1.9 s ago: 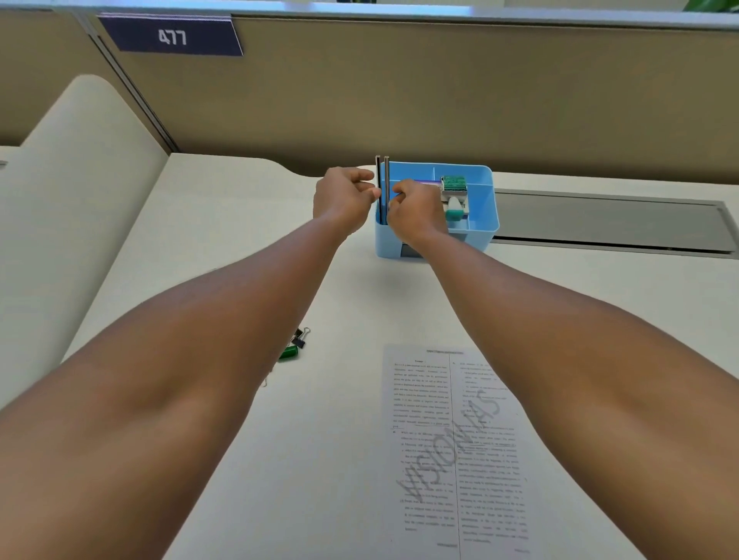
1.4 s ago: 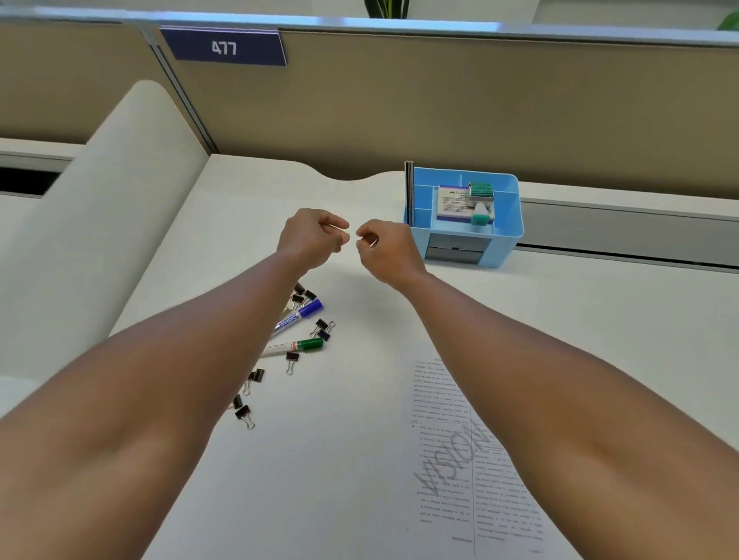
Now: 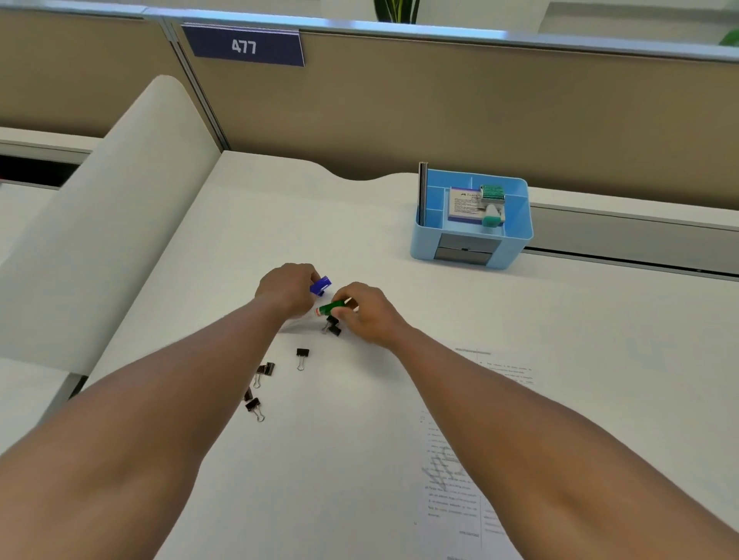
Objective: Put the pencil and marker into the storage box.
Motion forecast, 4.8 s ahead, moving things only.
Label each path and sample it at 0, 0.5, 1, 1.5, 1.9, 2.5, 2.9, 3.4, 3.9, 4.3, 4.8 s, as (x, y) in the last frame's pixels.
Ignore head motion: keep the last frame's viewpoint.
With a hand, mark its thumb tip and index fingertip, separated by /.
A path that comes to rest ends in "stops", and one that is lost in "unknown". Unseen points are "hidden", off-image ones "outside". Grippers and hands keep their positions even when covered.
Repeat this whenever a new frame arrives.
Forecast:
blue-capped marker: (318, 289) (334, 261) (438, 233) (529, 191) (547, 175) (522, 205) (518, 208) (518, 201) stops
green-capped marker: (320, 312) (379, 273) (470, 255) (557, 208) (561, 190) (529, 207) (526, 210) (526, 208) stops
left hand: (305, 293)/(317, 282) (338, 247)/(343, 215) (447, 210)/(447, 189) (535, 164)/(531, 143) (555, 147)/(553, 133) (530, 180)/(526, 175) (525, 177)/(520, 176) (516, 161)/(514, 153) (492, 175)/(499, 175) (458, 201)/(462, 201) (358, 261)/(363, 258)
right hand: (337, 309)/(336, 306) (392, 247)/(396, 234) (472, 216)/(477, 207) (570, 167)/(575, 157) (576, 160)/(580, 148) (541, 187)/(542, 179) (535, 192)/(536, 186) (541, 190)/(542, 182) (522, 202)/(520, 194) (485, 222)/(484, 214) (400, 276)/(400, 269)

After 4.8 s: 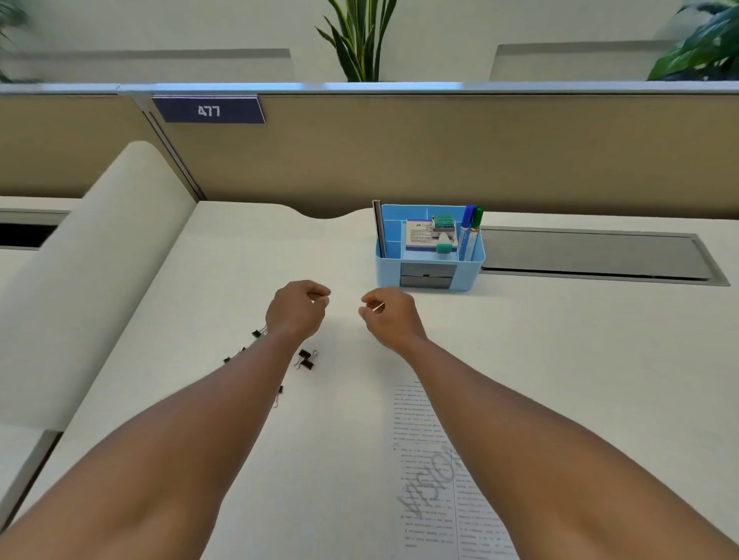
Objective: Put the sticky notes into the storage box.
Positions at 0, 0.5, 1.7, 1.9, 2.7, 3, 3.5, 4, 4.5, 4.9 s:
small colorful sticky notes: hidden (259, 343) (333, 305) (355, 293) (411, 258) stops
translucent gray drawer: (425, 282) (425, 282) (425, 282) (425, 282) (425, 282) (425, 282) (425, 282) (425, 282) (425, 280) (423, 297)
left hand: (322, 295)/(327, 292) (266, 355)/(257, 337) (327, 309)/(328, 297) (351, 295)/(354, 284) (404, 255)/(400, 246) (405, 251)/(400, 243) (404, 249)/(400, 243) (402, 252)/(398, 246) stops
right hand: (362, 307)/(362, 300) (314, 359)/(314, 345) (343, 309)/(339, 296) (364, 296)/(364, 289) (416, 259)/(423, 249) (417, 254)/(429, 248) (416, 253)/(429, 243) (422, 295)/(429, 284) (421, 300)/(432, 269) (429, 307)/(431, 296)

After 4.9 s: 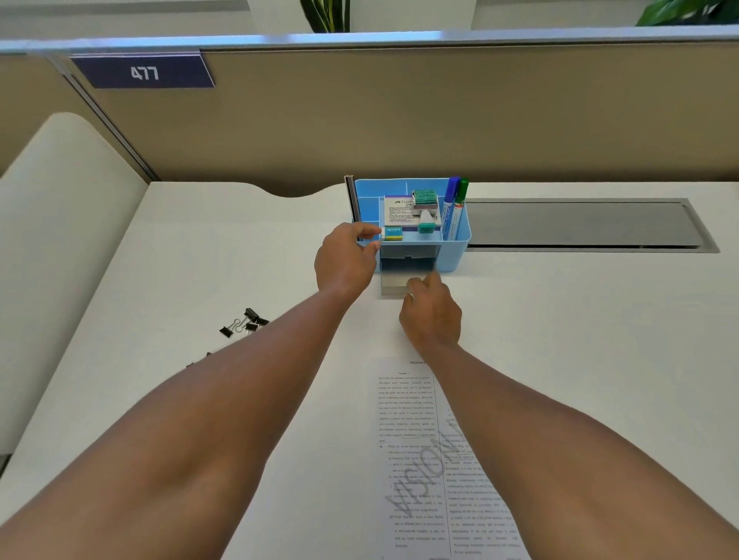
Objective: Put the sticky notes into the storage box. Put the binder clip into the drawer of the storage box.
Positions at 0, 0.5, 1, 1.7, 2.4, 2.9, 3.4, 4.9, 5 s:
translucent gray drawer: (405, 284) (408, 297) stops
black binder clip: hidden (249, 331) (253, 332) (258, 333) (274, 332) (318, 298) (388, 279) (389, 299) (389, 299)
pair of black binder clips: hidden hidden hidden (290, 360) (325, 343) (349, 298) (408, 276) (397, 279) (397, 279)
black binder clip: hidden (245, 361) (245, 361) (245, 361) (245, 361) (245, 361) hidden (265, 359) (269, 363)
black binder clip: (227, 330) (227, 330) (227, 330) (227, 330) (227, 330) (227, 330) (227, 330) (235, 335) (242, 339)
left hand: (378, 238)/(375, 227) (356, 258)/(357, 248) (273, 316)/(272, 302) (272, 339)/(266, 323) (281, 334)/(287, 326) (313, 305)/(319, 289) (383, 282)/(380, 269) (238, 340)/(232, 326) (242, 341)/(241, 335)
right hand: (412, 292)/(414, 280) (414, 310)/(416, 290) (329, 326)/(326, 316) (290, 364)/(289, 350) (325, 348)/(324, 341) (350, 300)/(352, 295) (411, 278)/(416, 264) (313, 356)/(300, 337) (316, 352)/(305, 337)

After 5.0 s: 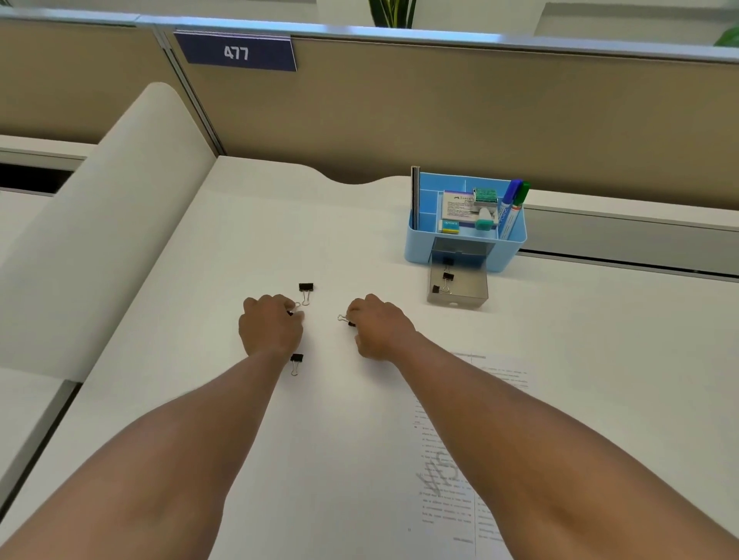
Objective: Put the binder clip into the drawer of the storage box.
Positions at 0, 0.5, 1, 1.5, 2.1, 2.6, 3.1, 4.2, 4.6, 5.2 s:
black binder clip: (349, 321) (366, 329) (378, 322) (454, 270) hidden hidden hidden hidden hidden hidden
black binder clip: (293, 309) (319, 317) (342, 315) (413, 273) hidden hidden hidden hidden hidden hidden
black binder clip: (247, 330) (247, 330) (247, 330) (247, 330) (247, 330) hidden hidden (268, 335) (297, 332) (386, 287)
black binder clip: (297, 360) (297, 360) (297, 360) (297, 360) (297, 360) (297, 360) (297, 360) (337, 355) (354, 333) (401, 287)
left hand: (294, 310)/(292, 305) (322, 319)/(320, 312) (346, 316)/(344, 309) (416, 274)/(411, 271) (392, 270)/(390, 260) (297, 283)/(306, 272) (252, 319)/(260, 302) (276, 344)/(264, 343) (307, 333)/(297, 332) (385, 284)/(386, 285)
right hand: (363, 329)/(353, 314) (377, 331)/(366, 318) (377, 327)/(374, 320) (440, 273)/(438, 264) (437, 272)/(437, 262) (346, 305)/(342, 301) (323, 354)/(299, 340) (347, 352)/(343, 345) (368, 343)/(360, 338) (407, 292)/(404, 289)

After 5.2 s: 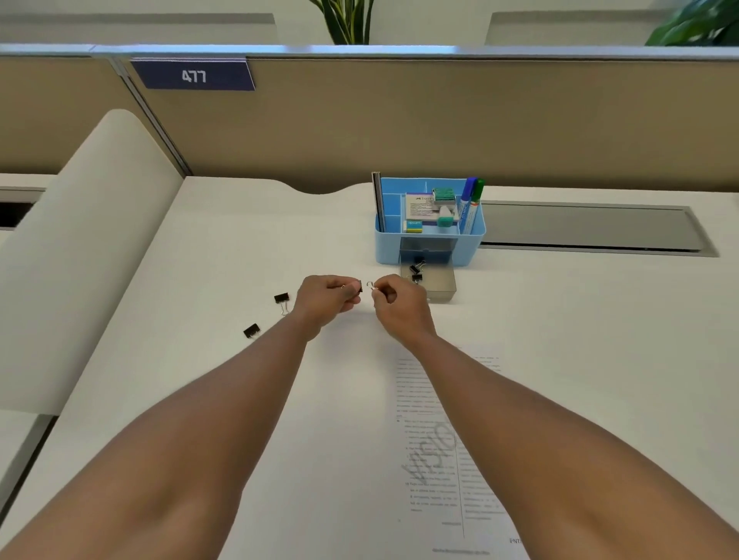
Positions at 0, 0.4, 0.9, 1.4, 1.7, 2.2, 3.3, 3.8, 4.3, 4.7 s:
black binder clip: (358, 289) (397, 275) hidden hidden hidden hidden hidden hidden hidden hidden
black binder clip: (373, 288) (420, 271) hidden hidden hidden hidden hidden hidden hidden hidden
black binder clip: (234, 389) (234, 389) (234, 389) (234, 389) (234, 389) (234, 389) (269, 377) (301, 363) (371, 299) (407, 267)
black binder clip: (244, 386) (244, 386) (244, 386) (244, 386) (244, 386) (244, 386) (304, 376) (336, 350) (393, 293) (427, 270)
left hand: (356, 286)/(358, 287) (393, 268)/(390, 271) (377, 277)/(376, 266) (274, 312)/(284, 302) (254, 337)/(250, 326) (231, 400)/(235, 376) (270, 387)/(270, 375) (303, 373)/(305, 366) (377, 299)/(371, 294) (409, 272)/(404, 263)
right hand: (378, 291)/(375, 289) (426, 275)/(427, 260) (427, 276)/(427, 264) (347, 310)/(337, 308) (312, 331)/(302, 324) (271, 383)/(263, 372) (319, 379)/(312, 373) (347, 359)/(340, 353) (394, 297)/(390, 290) (429, 277)/(432, 265)

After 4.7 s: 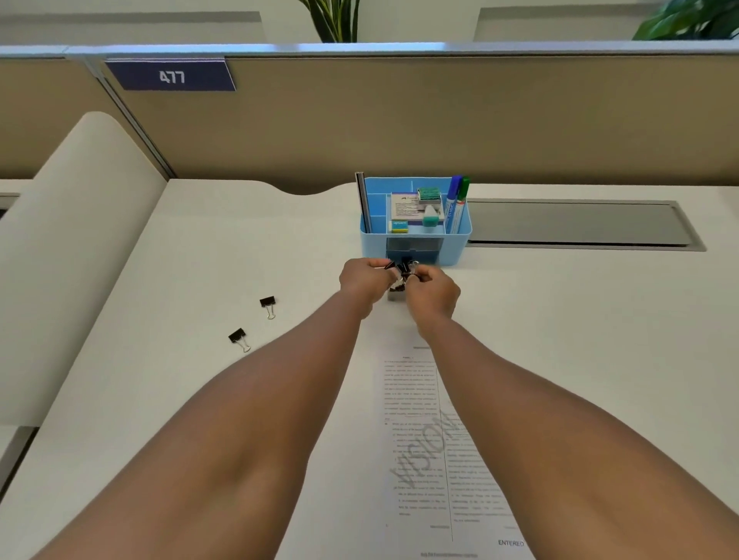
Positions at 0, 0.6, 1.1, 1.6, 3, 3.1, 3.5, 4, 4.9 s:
black binder clip: hidden hidden hidden hidden (236, 424) (243, 414) (303, 358) (382, 291) hidden
black binder clip: (218, 434) (218, 434) (218, 434) (218, 434) (249, 422) (263, 410) (324, 355) (395, 294) hidden
left hand: (395, 272)/(390, 263) (356, 291)/(354, 275) (279, 345)/(281, 329) (207, 401)/(222, 380) (234, 434)/(242, 422) (248, 423)/(251, 410) (310, 369)/(308, 357) (384, 298)/(378, 289) (357, 237)/(344, 242)
right hand: (415, 277)/(418, 265) (410, 284)/(406, 278) (317, 343)/(308, 337) (266, 410)/(257, 400) (253, 427)/(252, 415) (263, 417)/(263, 397) (323, 361)/(321, 351) (400, 296)/(394, 290) (443, 287)/(447, 287)

